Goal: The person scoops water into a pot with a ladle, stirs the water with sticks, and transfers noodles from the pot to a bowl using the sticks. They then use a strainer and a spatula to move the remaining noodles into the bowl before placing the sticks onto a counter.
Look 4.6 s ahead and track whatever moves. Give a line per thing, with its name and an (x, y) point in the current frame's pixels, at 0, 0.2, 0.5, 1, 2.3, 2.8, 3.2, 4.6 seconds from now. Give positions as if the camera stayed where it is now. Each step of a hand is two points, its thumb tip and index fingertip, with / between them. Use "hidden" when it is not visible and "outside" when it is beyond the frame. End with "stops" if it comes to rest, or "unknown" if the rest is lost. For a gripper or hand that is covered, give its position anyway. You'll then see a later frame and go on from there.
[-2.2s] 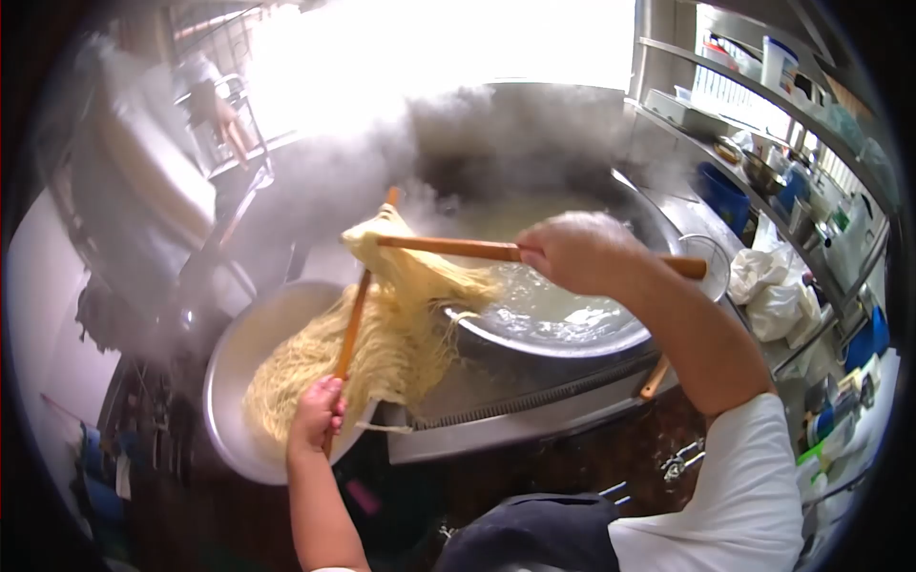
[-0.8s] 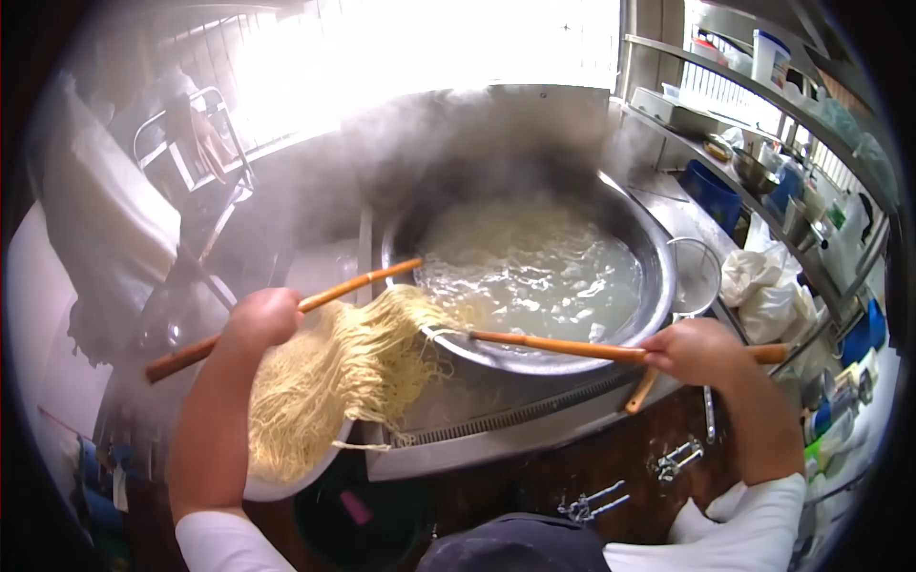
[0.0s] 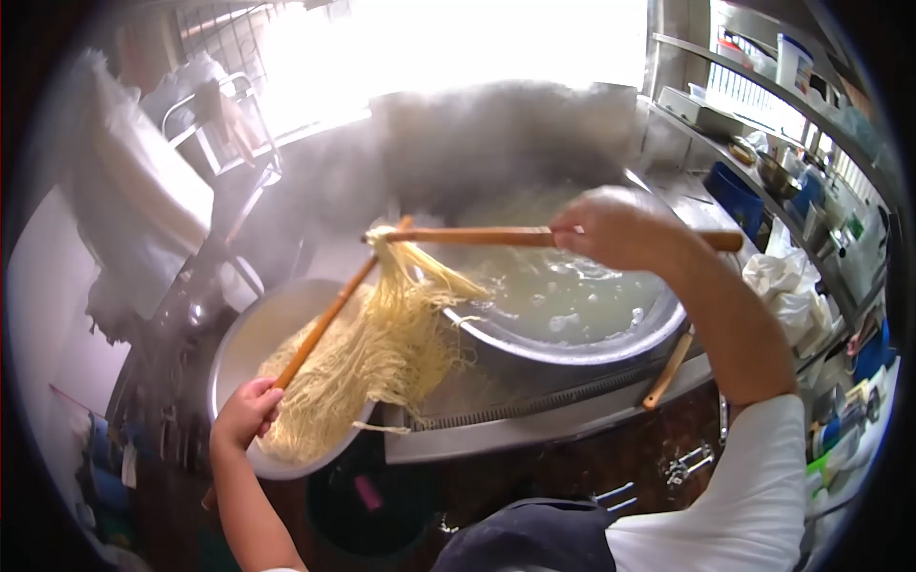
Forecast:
long wooden stick: (312, 340) (228, 392) (213, 513) (279, 567) (291, 439) (206, 502) (169, 488) (377, 452)
long wooden stick: (537, 236) (394, 244) (397, 346) (511, 466) (393, 341) (432, 365) (520, 377) (450, 470)
batch of yellow noodles: (361, 350) (325, 370) (304, 395) (294, 407) (314, 374) (304, 392) (319, 373) (319, 373)
left hand: (282, 394)/(287, 392) (217, 454)/(223, 444) (201, 553)/(206, 550) outside (292, 460)/(287, 456) (205, 539)/(199, 532) (174, 540)/(171, 531) (431, 490)/(439, 485)
right hand: (563, 234)/(563, 234) (412, 251)/(418, 245) (407, 346)/(432, 329) (590, 472)/(587, 462) (406, 344)/(409, 344) (469, 359)/(476, 350) (561, 389)/(564, 385) (485, 532)/(482, 509)

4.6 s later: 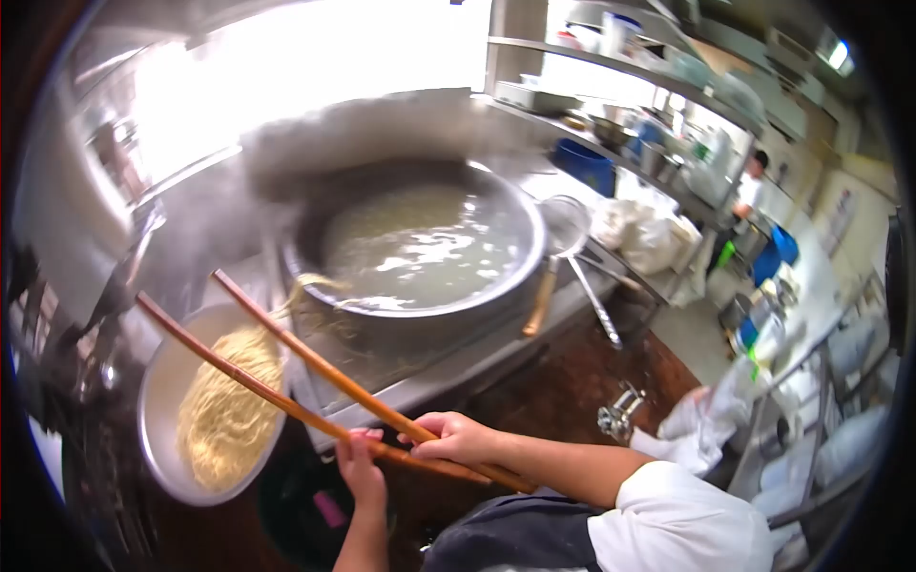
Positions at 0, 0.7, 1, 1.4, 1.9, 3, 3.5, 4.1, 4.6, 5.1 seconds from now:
long wooden stick: (301, 413) (702, 335) (698, 286) (669, 272) (622, 281) (634, 283) stops
long wooden stick: (365, 400) (711, 327) (704, 279) (673, 263) (627, 277) (645, 279) stops
metal-handled wire strainer: (567, 240) (567, 240) (567, 240) (567, 240) (567, 240) (567, 240) (563, 242) (540, 247) (576, 215) (545, 189)
left hand: (358, 437)/(364, 433) (610, 402)/(598, 389) (579, 340)/(565, 327) (536, 329)/(527, 309) (549, 327)/(541, 321) unknown
right hand: (419, 452)/(408, 435) (729, 382)/(728, 350) (725, 311)/(718, 291) (689, 285)/(684, 276) (634, 301)/(634, 292) unknown

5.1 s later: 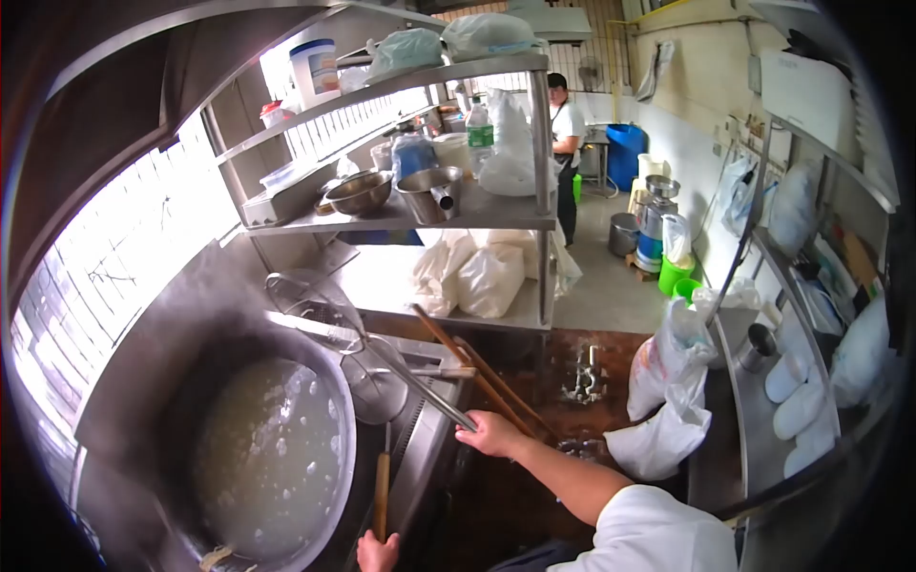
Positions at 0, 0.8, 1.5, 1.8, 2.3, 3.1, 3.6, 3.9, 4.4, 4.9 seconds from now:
long wooden stick: (475, 378) (475, 378) (475, 378) (513, 408) (492, 430) (546, 411) (574, 458) (544, 479) (462, 406) (433, 366)
long wooden stick: (504, 386) (504, 386) (504, 386) (504, 386) (466, 434) (514, 439) (547, 492) (516, 497) (454, 408) (430, 378)
metal-handled wire strainer: (329, 317) (412, 399) (597, 410) (599, 418) (583, 413) (570, 390) (574, 358) (536, 336) (474, 290) (466, 298)
left hand: (394, 532)/(380, 532) (492, 561)/(478, 550) (519, 434)/(520, 446) (498, 438)/(490, 445) (479, 487)/(469, 485) (520, 448)/(525, 453) (552, 532)/(546, 526) outside (503, 453)/(490, 443) (450, 367)/(448, 371)
right hand: (457, 431)/(462, 427) (571, 524)/(577, 513) (646, 485)/(651, 485) (641, 489)/(645, 490) (628, 483)/(633, 485) (637, 458)/(638, 461) (680, 425)/(680, 424) (683, 413)/(681, 409) (648, 404)/(646, 398) (626, 340)/(623, 336)

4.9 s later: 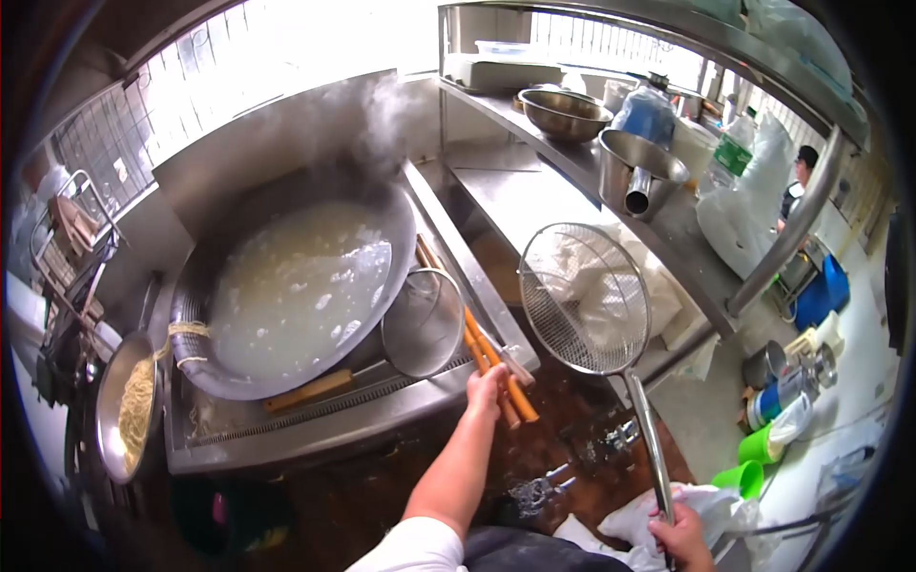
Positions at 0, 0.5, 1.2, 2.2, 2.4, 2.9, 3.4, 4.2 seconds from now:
metal-handled wire strainer: (590, 307) (538, 250) (264, 177) (239, 315) (190, 322) (126, 347) (90, 375) (331, 258)
left hand: (504, 363)/(501, 363) (479, 440)/(453, 414) outside (247, 559)/(250, 562) (233, 547)/(236, 549) outside (224, 550)/(230, 556) (201, 472)/(203, 476)
right hand: (650, 524)/(654, 515) (617, 466)/(619, 457) (346, 350)/(355, 339) (271, 365)/(278, 367) (240, 383)/(242, 388) (166, 416)/(167, 417) (156, 437)/(154, 423) (361, 320)/(374, 318)

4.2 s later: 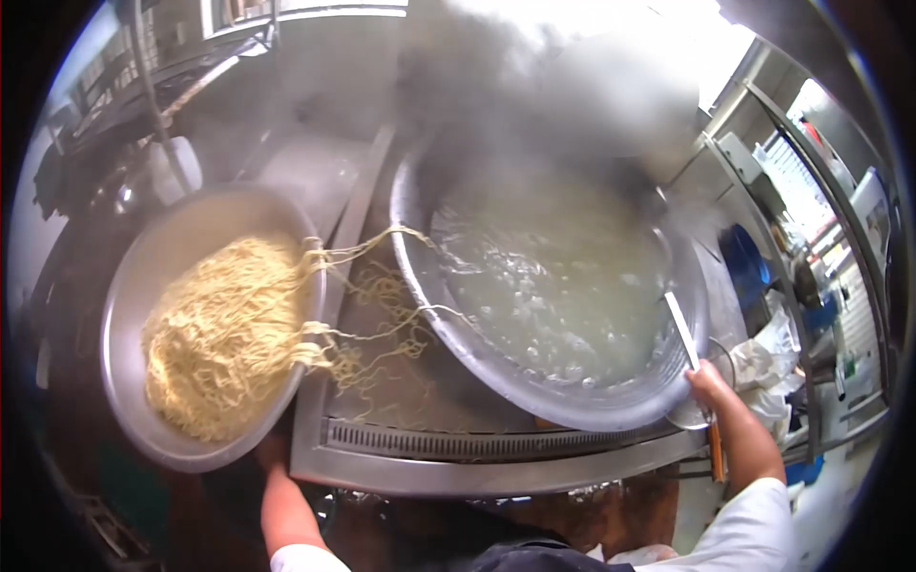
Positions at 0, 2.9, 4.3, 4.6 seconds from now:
metal-handled wire strainer: (667, 286) (520, 249) (666, 197) (696, 260)
left hand: (274, 424)/(270, 425) (322, 564)/(322, 567) (396, 401)/(383, 374) (404, 328)/(396, 307)
right hand: (686, 369)/(691, 370) (596, 422)/(583, 420) (670, 419)/(676, 400) (696, 367)/(703, 361)

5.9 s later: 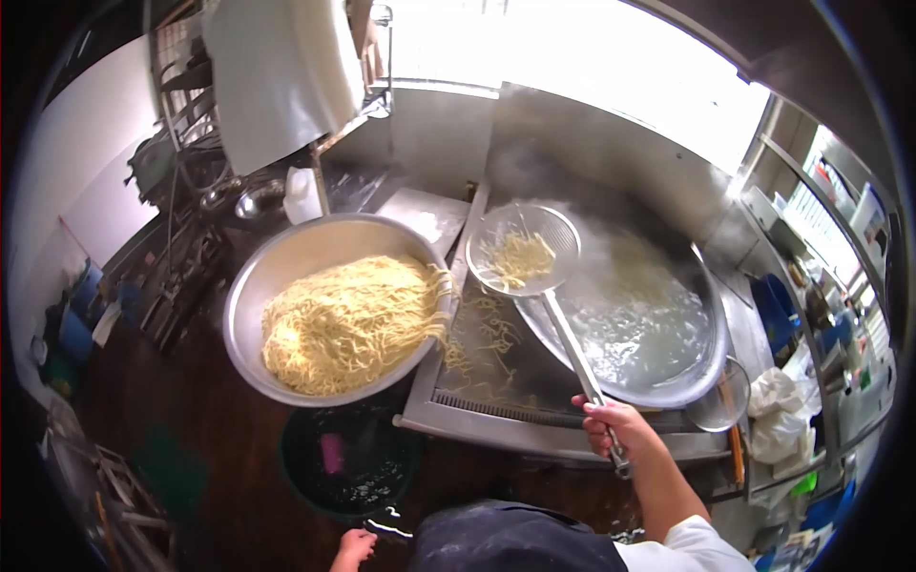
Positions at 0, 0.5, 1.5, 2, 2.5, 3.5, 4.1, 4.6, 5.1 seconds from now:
metal-handled wire strainer: (527, 255) (401, 240) (642, 311) (573, 261) (680, 278) (587, 263) (713, 287) (606, 311) (536, 252)
left hand: (373, 530)/(370, 533) (362, 522)/(361, 524) (395, 520)/(394, 523) (366, 511)/(365, 516) (379, 527)/(378, 532) (367, 514)/(365, 519) (370, 492)/(373, 507) (369, 517)/(377, 532) (350, 511)/(355, 524)
right hand: (588, 404)/(579, 401) (551, 404)/(560, 386) (664, 395)/(669, 400) (603, 348)/(597, 353) (691, 372)/(690, 376) (620, 354)/(614, 357) (711, 379)/(713, 376) (629, 402)/(630, 400) (597, 425)/(591, 413)

